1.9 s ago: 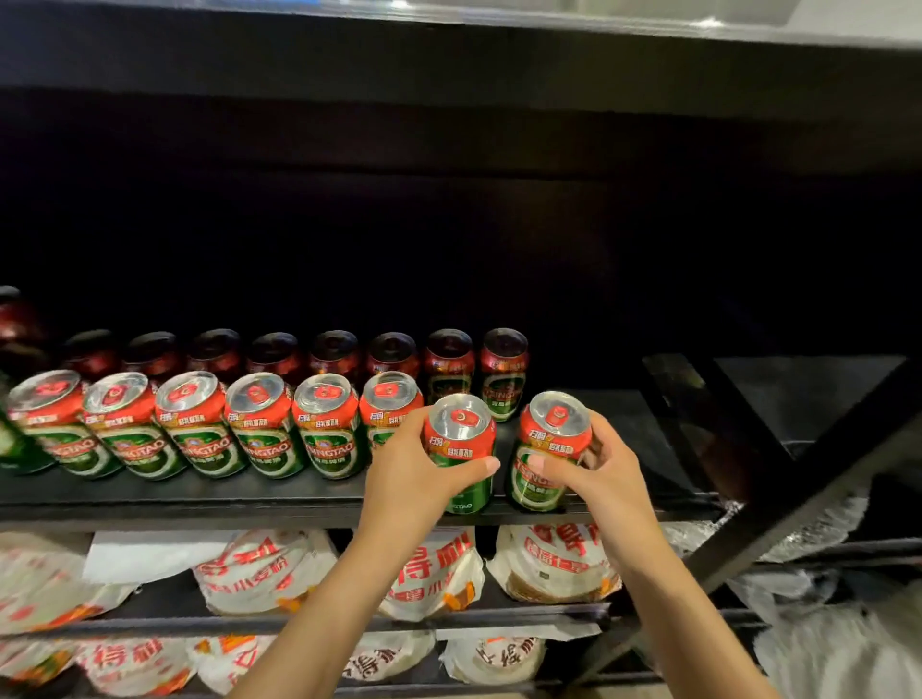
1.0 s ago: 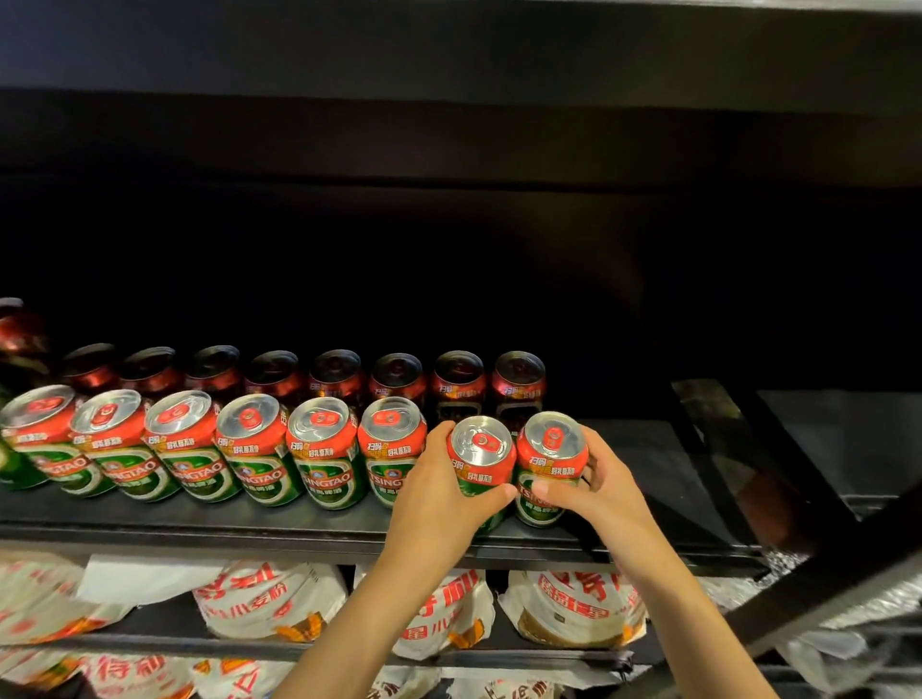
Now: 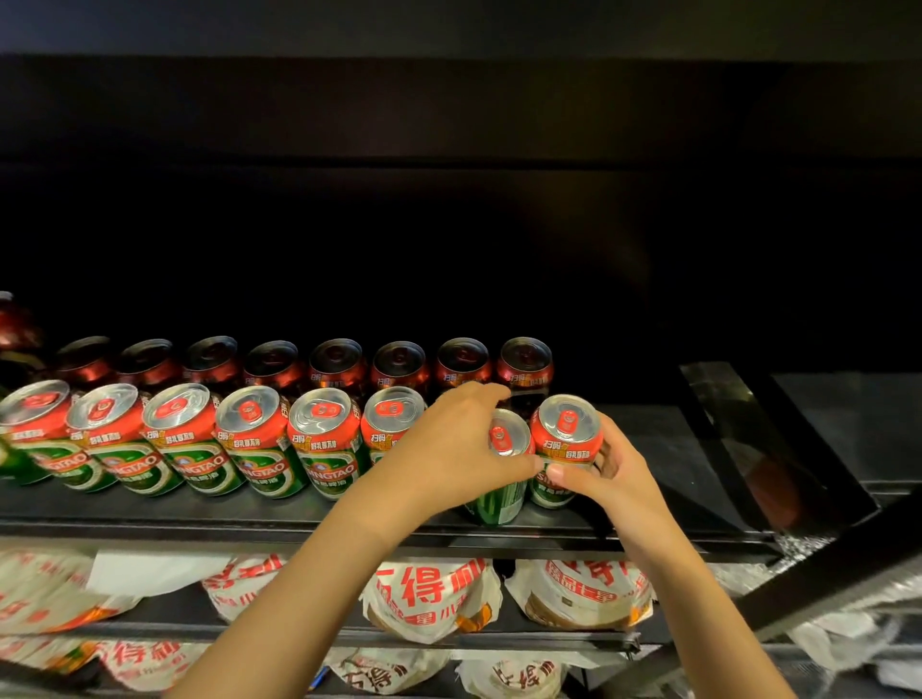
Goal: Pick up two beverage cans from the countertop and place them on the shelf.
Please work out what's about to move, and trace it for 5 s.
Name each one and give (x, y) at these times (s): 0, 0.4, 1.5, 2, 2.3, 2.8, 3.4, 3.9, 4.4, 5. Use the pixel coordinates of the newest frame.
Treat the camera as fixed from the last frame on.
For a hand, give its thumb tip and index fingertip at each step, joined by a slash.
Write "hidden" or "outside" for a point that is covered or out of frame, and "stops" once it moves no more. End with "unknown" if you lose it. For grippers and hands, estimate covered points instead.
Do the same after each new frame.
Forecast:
green and red Tsingtao beer can: (501, 466) (501, 468) (484, 453) (482, 449) (470, 439) (468, 439) (462, 439) (445, 443) (435, 513) hidden
green and red Tsingtao beer can: (563, 450) (565, 450) (553, 445) (552, 447) (540, 443) (535, 441) (530, 440) (505, 447) (512, 524) hidden
left hand: (542, 454)/(515, 374) (521, 469)/(529, 405) (491, 455)/(523, 386) (514, 447)/(483, 408) (486, 446)/(474, 403) (481, 436)/(488, 376) (479, 435)/(487, 374) (467, 434)/(476, 379) outside unknown
right hand: (541, 474)/(555, 409) (550, 477)/(556, 411) (537, 472)/(547, 409) (547, 465)/(554, 413) (537, 460)/(544, 409) (518, 487)/(541, 421) (517, 484)/(542, 421) (516, 486)/(578, 429) outside unknown

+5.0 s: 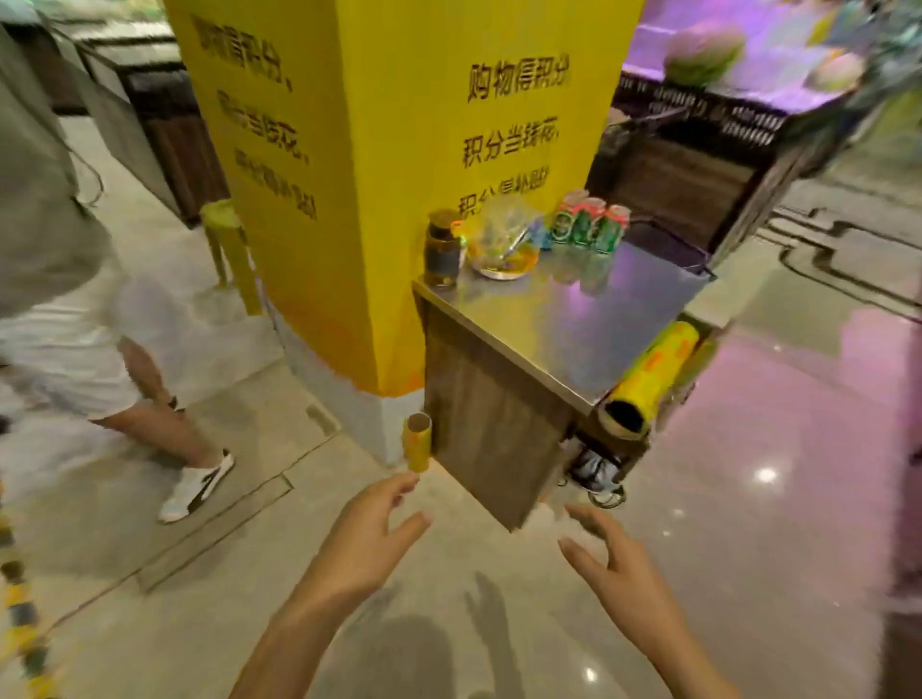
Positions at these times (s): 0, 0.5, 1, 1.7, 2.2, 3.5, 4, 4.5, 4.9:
green and red Tsingtao beer can: (588, 222) (588, 222) (588, 222) (588, 222) (588, 222) (594, 242) (595, 244) (579, 276) (581, 384)
green and red Tsingtao beer can: (611, 229) (611, 229) (611, 229) (611, 229) (613, 227) (633, 236) (631, 235) (622, 253) (604, 315)
left hand: (431, 504)/(424, 464) (563, 404)/(557, 388) (646, 281)/(638, 275) (597, 244)/(581, 239) (596, 230)/(579, 224) (617, 234)/(590, 230) (619, 241)/(596, 228) (609, 270)/(582, 257) (624, 350)/(581, 365)
right hand: (557, 536)/(560, 502) (683, 402)/(684, 378) (707, 313)/(705, 298) (615, 235)/(622, 217) (608, 231)/(616, 214) (628, 244)/(634, 225) (628, 243)/(633, 225) (625, 265)/(623, 241) (629, 339)/(601, 305)

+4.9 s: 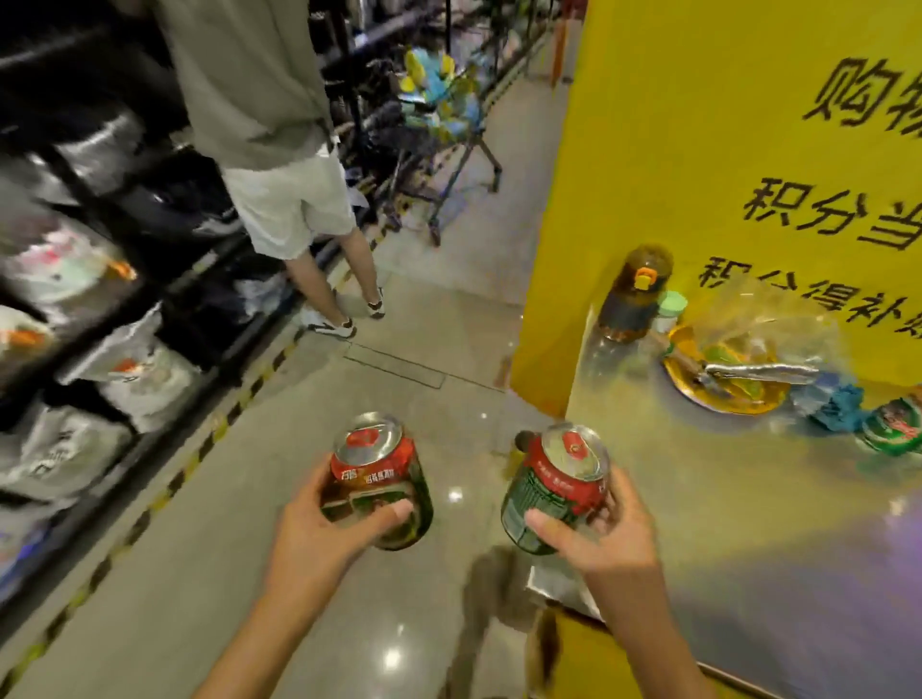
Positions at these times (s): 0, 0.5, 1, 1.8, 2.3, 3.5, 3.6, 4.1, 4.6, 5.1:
green and red Tsingtao beer can: (380, 480) outside outside outside outside outside outside outside outside outside
green and red Tsingtao beer can: (555, 487) (41, 480) (17, 254) outside outside outside outside outside outside outside
left hand: (429, 509)/(380, 457) outside outside outside outside outside outside outside outside outside
right hand: (515, 538)/(553, 468) (23, 536)/(113, 432) (26, 296)/(59, 247) outside outside outside outside outside outside outside

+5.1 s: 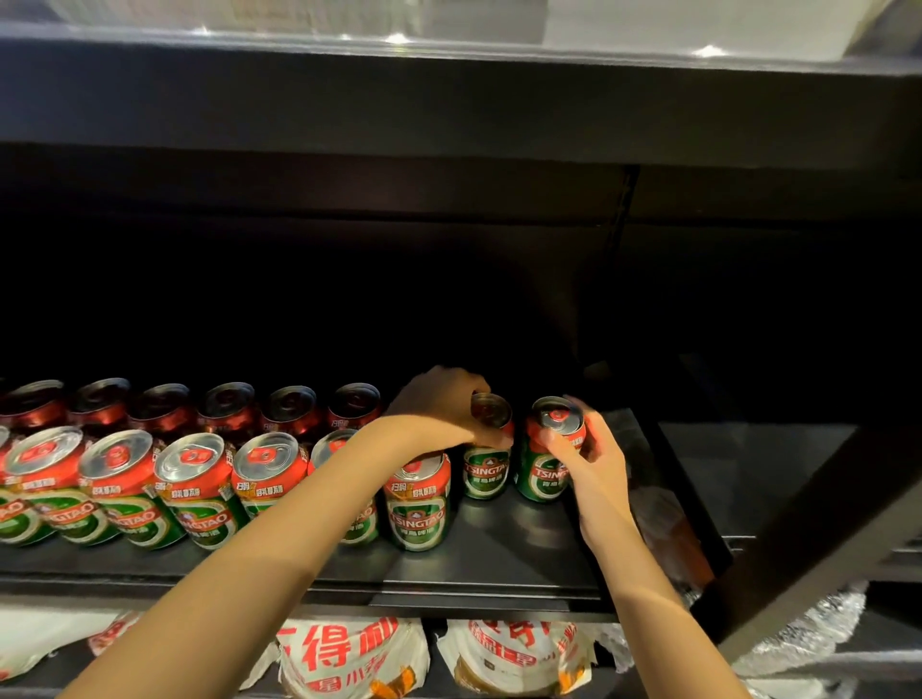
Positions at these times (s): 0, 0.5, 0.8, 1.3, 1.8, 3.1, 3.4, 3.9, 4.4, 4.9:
green and red Tsingtao beer can: (487, 445) (483, 433) (481, 434) (486, 434) (492, 413) stops
green and red Tsingtao beer can: (550, 448) (544, 438) (540, 437) (545, 437) (549, 415) stops
left hand: (515, 436)/(496, 396) (506, 423)/(495, 385) (500, 426)/(489, 385) (503, 430)/(492, 387) (515, 529)/(544, 468) unknown
right hand: (538, 439)/(555, 402) (534, 426)/(557, 388) (523, 423)/(551, 388) (517, 424)/(564, 393) (552, 638)/(586, 602) unknown

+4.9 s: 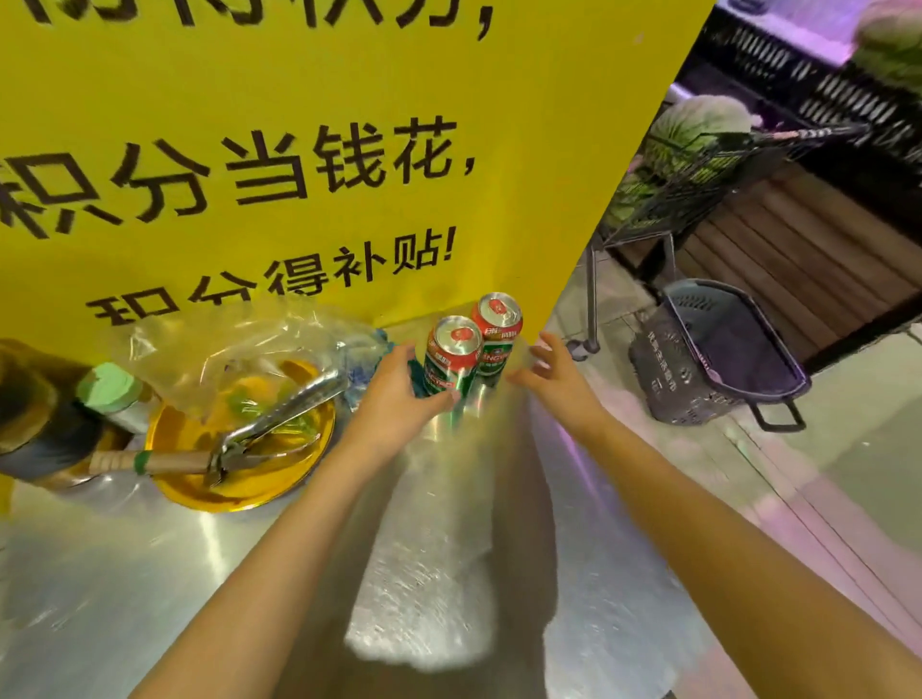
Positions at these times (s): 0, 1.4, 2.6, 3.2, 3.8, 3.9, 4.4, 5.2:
green and red Tsingtao beer can: (449, 357) outside hidden hidden hidden hidden hidden hidden
green and red Tsingtao beer can: (493, 336) outside hidden hidden hidden hidden hidden hidden
left hand: (463, 395)/(419, 343) outside/(445, 642) unknown
right hand: (504, 375)/(537, 334) outside/(649, 604) unknown

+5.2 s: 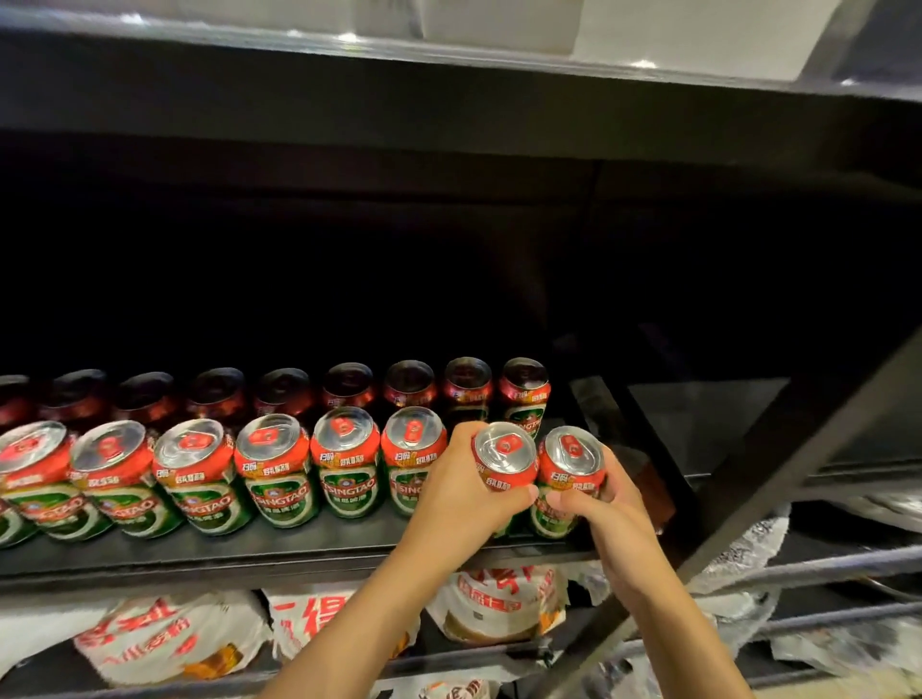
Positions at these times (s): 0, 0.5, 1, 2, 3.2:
green and red Tsingtao beer can: (503, 476) (505, 467) (502, 472) (486, 464) (480, 455)
green and red Tsingtao beer can: (565, 480) (563, 466) (563, 466) (547, 460) (540, 450)
left hand: (536, 491)/(515, 437) (536, 482)/(509, 425) (536, 468)/(514, 418) (519, 451)/(503, 426) (506, 446)/(487, 407)
right hand: (544, 505)/(556, 441) (542, 490)/(552, 431) (545, 460)/(558, 417) (534, 453)/(551, 405) (526, 450)/(543, 402)

